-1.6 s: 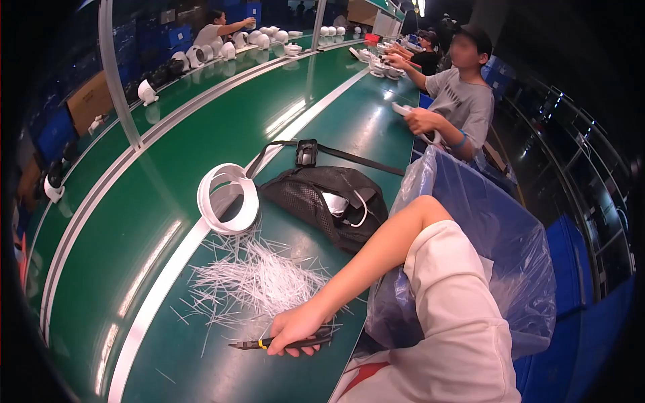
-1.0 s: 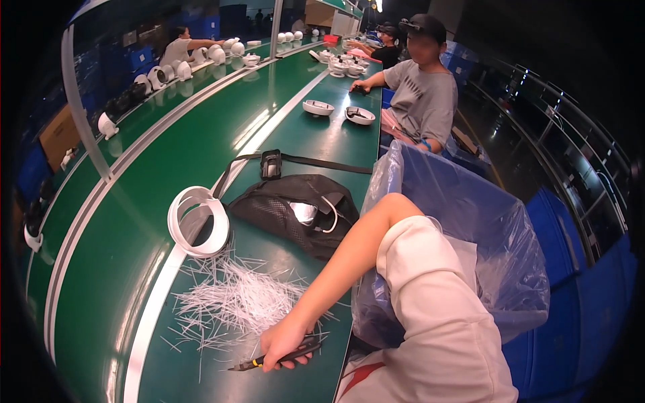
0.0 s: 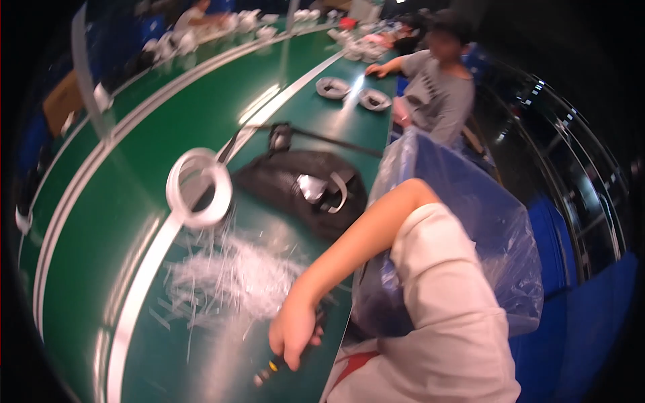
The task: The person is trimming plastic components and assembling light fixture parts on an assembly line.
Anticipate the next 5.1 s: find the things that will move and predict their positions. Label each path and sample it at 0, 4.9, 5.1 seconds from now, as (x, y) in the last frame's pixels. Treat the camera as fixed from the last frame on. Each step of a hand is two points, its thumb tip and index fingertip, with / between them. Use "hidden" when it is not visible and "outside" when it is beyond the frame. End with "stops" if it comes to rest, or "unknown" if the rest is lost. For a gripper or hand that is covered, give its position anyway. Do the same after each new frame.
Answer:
black and yellow cutting pliers: (274, 366) (217, 327) (175, 381)
right hand: (298, 366)/(303, 356) (220, 316)/(217, 313) (192, 364)/(169, 351)

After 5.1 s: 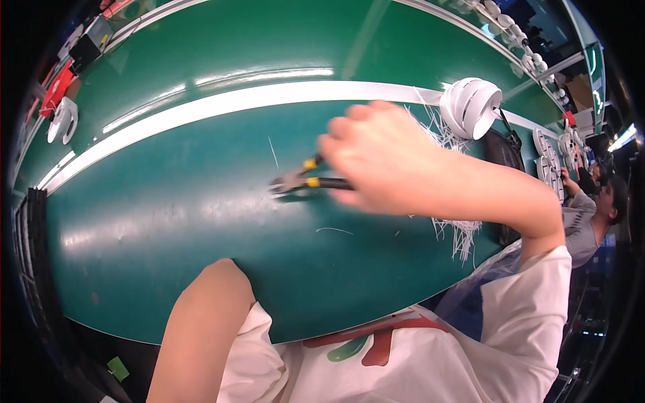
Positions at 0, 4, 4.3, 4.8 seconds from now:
black and yellow cutting pliers: (307, 177) (399, 147) (430, 160) (388, 214)
right hand: (356, 186)/(358, 154) (427, 166)/(438, 141) (449, 185)/(457, 154) (420, 227)/(427, 201)

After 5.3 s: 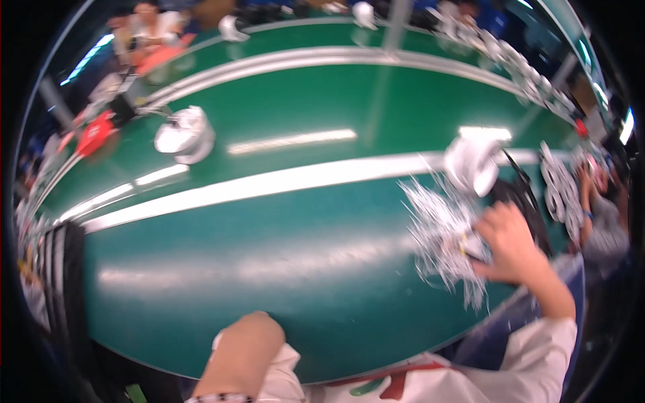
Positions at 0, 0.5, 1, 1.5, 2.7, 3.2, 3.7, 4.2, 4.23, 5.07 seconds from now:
black and yellow cutting pliers: (464, 246) (470, 233) (474, 243) (485, 221) (487, 221) (486, 222) (488, 222) (479, 227) (481, 226) (454, 155)
right hand: (481, 261)/(483, 232) (481, 240)/(460, 248) (493, 258)/(454, 248) (495, 227)/(470, 214) (497, 232)/(468, 219) (497, 233)/(468, 220) (498, 234)/(468, 221) (502, 239)/(460, 237) (504, 242)/(462, 236) (465, 194)/(445, 155)

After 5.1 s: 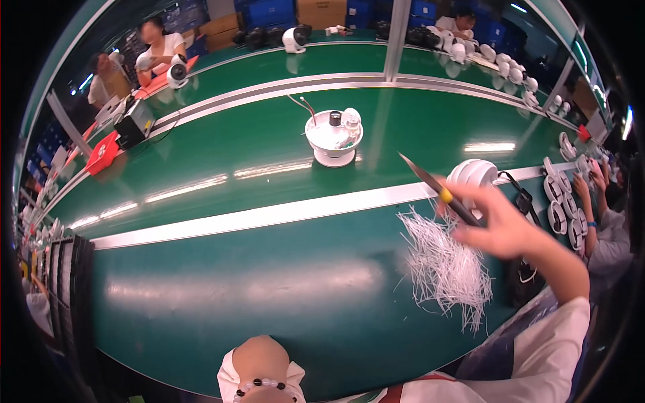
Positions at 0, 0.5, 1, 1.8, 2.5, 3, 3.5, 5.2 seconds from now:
black and yellow cutting pliers: (446, 195) (347, 101) (361, 104) (384, 105) (401, 107) (424, 107) (430, 109) (453, 324)
right hand: (455, 234)/(438, 194) (371, 91)/(356, 90) (381, 97)/(369, 97) (403, 91)/(390, 93) (416, 94)/(408, 95) (439, 97)/(430, 95) (440, 104)/(437, 101) (474, 326)/(458, 310)

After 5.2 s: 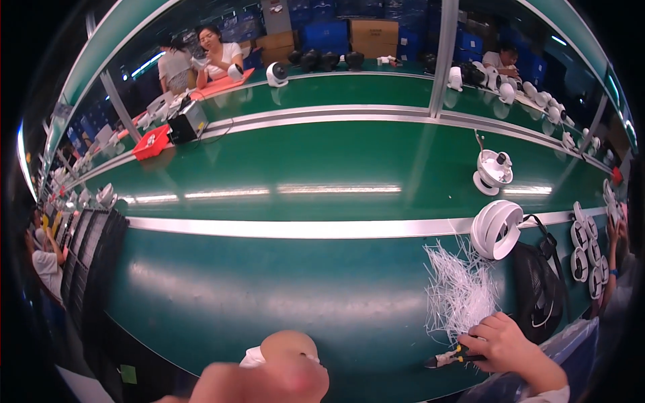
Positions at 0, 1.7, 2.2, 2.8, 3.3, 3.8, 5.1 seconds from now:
black and yellow cutting pliers: (457, 355) (459, 338) (460, 337) (467, 342) (467, 343) (469, 340) hidden
right hand: (476, 360)/(463, 341) (472, 345)/(465, 322) (475, 345)/(468, 320) (480, 343)/(471, 322) (481, 344)/(471, 325) (480, 341)/(471, 323) (486, 344)/(476, 321)

